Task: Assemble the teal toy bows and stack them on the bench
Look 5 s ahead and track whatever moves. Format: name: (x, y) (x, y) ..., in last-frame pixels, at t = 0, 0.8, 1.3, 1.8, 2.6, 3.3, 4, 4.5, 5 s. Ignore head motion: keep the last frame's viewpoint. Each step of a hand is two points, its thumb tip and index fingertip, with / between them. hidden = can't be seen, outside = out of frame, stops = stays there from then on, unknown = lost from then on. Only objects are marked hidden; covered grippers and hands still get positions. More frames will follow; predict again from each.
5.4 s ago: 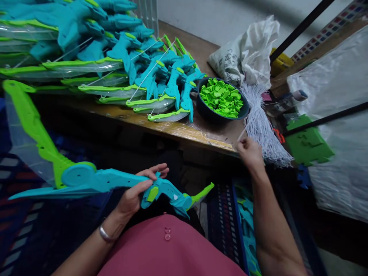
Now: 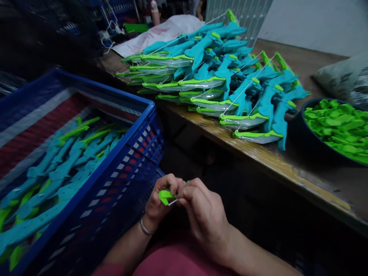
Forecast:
teal and green toy bow: (179, 201) (181, 203) (219, 235) (219, 238) (215, 237) (211, 236) (209, 235) (210, 238) (214, 241)
white bow string: (173, 202) (252, 228) (206, 191) (266, 218) (283, 240) (285, 237) (261, 216) (263, 219) (276, 232)
left hand: (156, 195)/(171, 199) (172, 178)/(186, 186) (183, 177)/(190, 177) (184, 181)/(188, 187) (188, 182)/(189, 186) (187, 179)/(186, 188) (188, 176)/(190, 180) (189, 177)/(188, 183) (193, 180)/(191, 186)
right hand: (186, 198)/(179, 205) (183, 196)/(174, 185) (222, 167)/(219, 173) (185, 185)/(194, 186) (186, 184)/(195, 187) (194, 187)/(191, 193) (196, 181)/(189, 181) (197, 181)/(194, 185) (198, 185)/(198, 190)

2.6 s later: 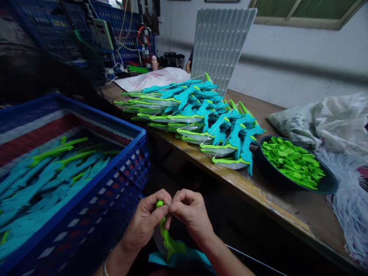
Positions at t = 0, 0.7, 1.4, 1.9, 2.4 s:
white bow string: (241, 253) (243, 249) (228, 235) (230, 237) (239, 248)
right hand: (167, 206)/(175, 210) (174, 208)/(171, 215) (176, 203)/(170, 204) (178, 204)/(174, 207) (178, 207)/(178, 213)

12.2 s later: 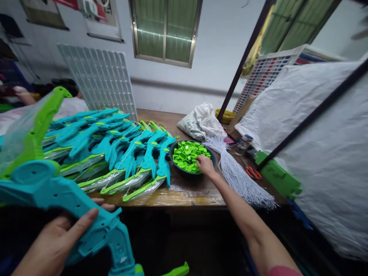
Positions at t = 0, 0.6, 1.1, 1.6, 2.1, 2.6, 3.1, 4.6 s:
teal and green toy bow: (98, 226) (74, 273) outside outside outside outside outside outside
small green plastic cap: hidden (182, 162) outside outside outside outside outside hidden
left hand: (101, 206)/(104, 209) (69, 245)/(81, 242) (79, 275)/(90, 266) outside/(101, 273) outside/(98, 275) unknown
right hand: (193, 160)/(196, 160) (179, 163)/(179, 162) outside/(104, 270) outside outside outside/(108, 268) outside/(111, 262) (186, 153)/(185, 154)

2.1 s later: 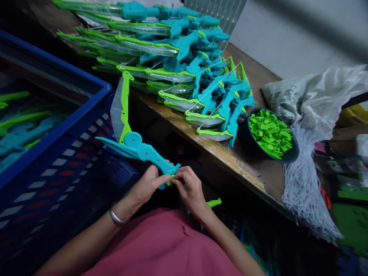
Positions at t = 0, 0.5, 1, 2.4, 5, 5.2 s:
teal and green toy bow: (169, 172) (169, 175) (171, 169) (182, 174) (177, 196) (174, 195)
right hand: (174, 178)/(174, 182) (172, 180)/(176, 164) (171, 178)/(178, 162) (271, 125)/(267, 126) (178, 196)/(181, 187) (177, 201)/(181, 183)

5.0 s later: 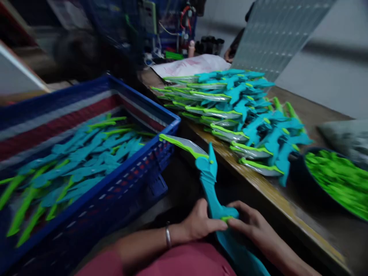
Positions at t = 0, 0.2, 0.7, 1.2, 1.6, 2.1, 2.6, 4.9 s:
teal and green toy bow: (221, 217) (218, 215) (228, 224) (231, 225) (224, 217) (222, 217) (200, 196) (197, 199)
small green plastic cap: (226, 219) (224, 217) (234, 229) (236, 230) (228, 220) (226, 219) hidden (200, 200)
right hand: (224, 215)/(223, 210) (226, 219)/(225, 205) (236, 230)/(234, 214) (237, 230)/(235, 216) (230, 221)/(229, 211) (225, 216)/(225, 211) (193, 174)/(192, 165) (203, 193)/(200, 187)

